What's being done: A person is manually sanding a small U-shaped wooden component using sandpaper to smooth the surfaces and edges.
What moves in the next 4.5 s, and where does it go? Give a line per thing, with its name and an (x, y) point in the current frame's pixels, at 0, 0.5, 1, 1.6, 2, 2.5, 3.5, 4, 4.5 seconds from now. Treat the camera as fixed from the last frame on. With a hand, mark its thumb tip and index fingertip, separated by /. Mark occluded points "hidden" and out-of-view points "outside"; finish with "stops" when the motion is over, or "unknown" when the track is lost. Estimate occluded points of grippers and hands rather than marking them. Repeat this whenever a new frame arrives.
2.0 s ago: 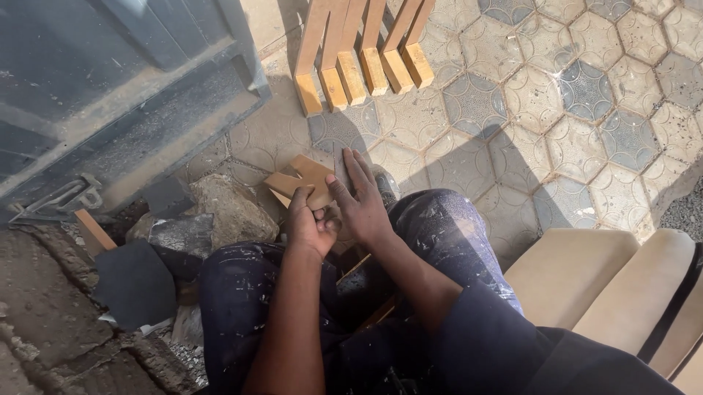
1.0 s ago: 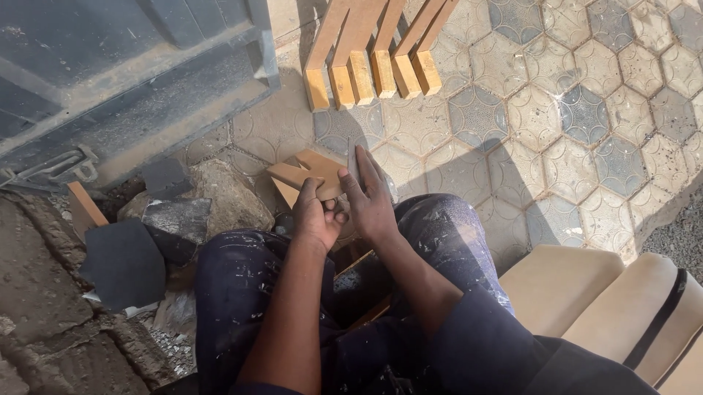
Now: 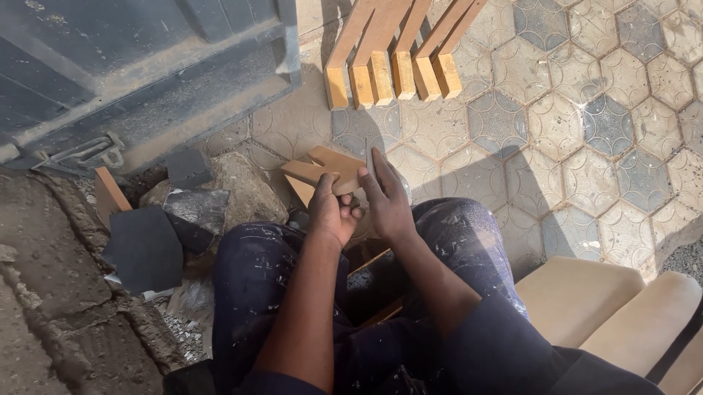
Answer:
U-shaped wooden component: (327, 172) (327, 174) (329, 173) (331, 175) (334, 181) (343, 188) (352, 197) stops
gray sandpaper piece: (370, 162) (393, 173) (374, 191) (373, 178) (365, 194) (359, 219) (391, 222) (365, 218) (370, 215)
left hand: (336, 169)/(337, 182) (331, 171)/(332, 183) (332, 172)/(332, 182) (334, 173)/(336, 182) (314, 163)/(339, 171) (333, 178)/(354, 192) (351, 175)/(361, 186) (349, 181)/(365, 187) (352, 185)/(368, 194)
right hand: (361, 166)/(375, 146) (394, 155)/(394, 149) (370, 173)/(365, 153) (368, 171)/(370, 158) (348, 204)/(350, 173) (330, 255)/(337, 210) (409, 207)/(395, 194) (338, 207)/(370, 187) (345, 199)/(379, 188)

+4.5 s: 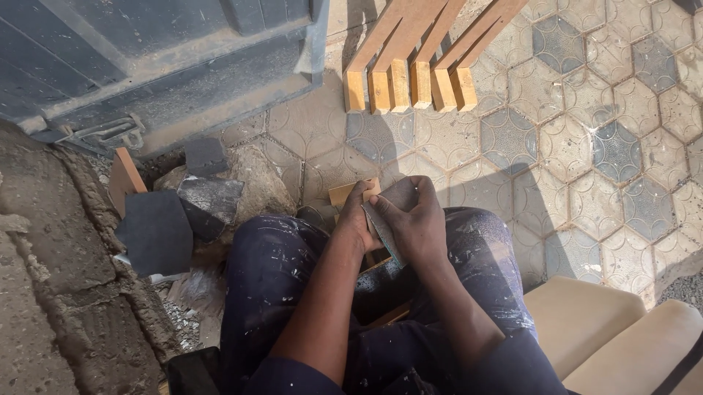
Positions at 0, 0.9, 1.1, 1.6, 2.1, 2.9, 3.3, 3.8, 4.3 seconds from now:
right hand: (368, 197)/(400, 189) (369, 201)/(400, 197) (373, 196)/(404, 193) (375, 197)/(406, 196) (378, 198)/(410, 198) (378, 195)/(413, 188) (382, 187)/(415, 180) (373, 210)/(406, 194) (371, 199)/(400, 195)

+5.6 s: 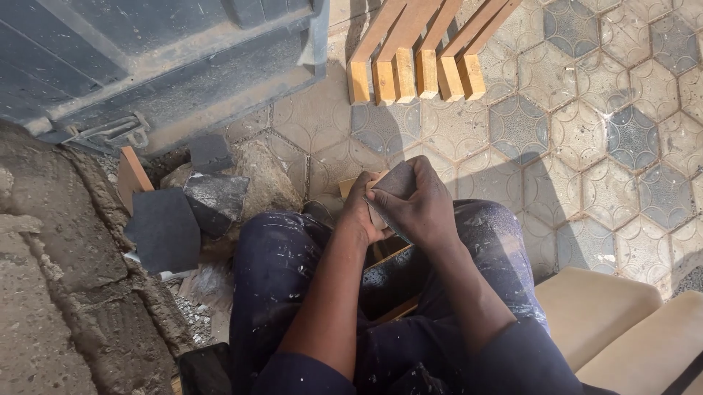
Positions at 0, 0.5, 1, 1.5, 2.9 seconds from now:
gray sandpaper piece: (392, 192) (393, 200) (395, 209) (396, 217) (396, 208)
right hand: (368, 195)/(399, 181) (368, 210)/(395, 195) (370, 222)/(392, 203) (371, 227)/(390, 210) (380, 178)/(396, 174)

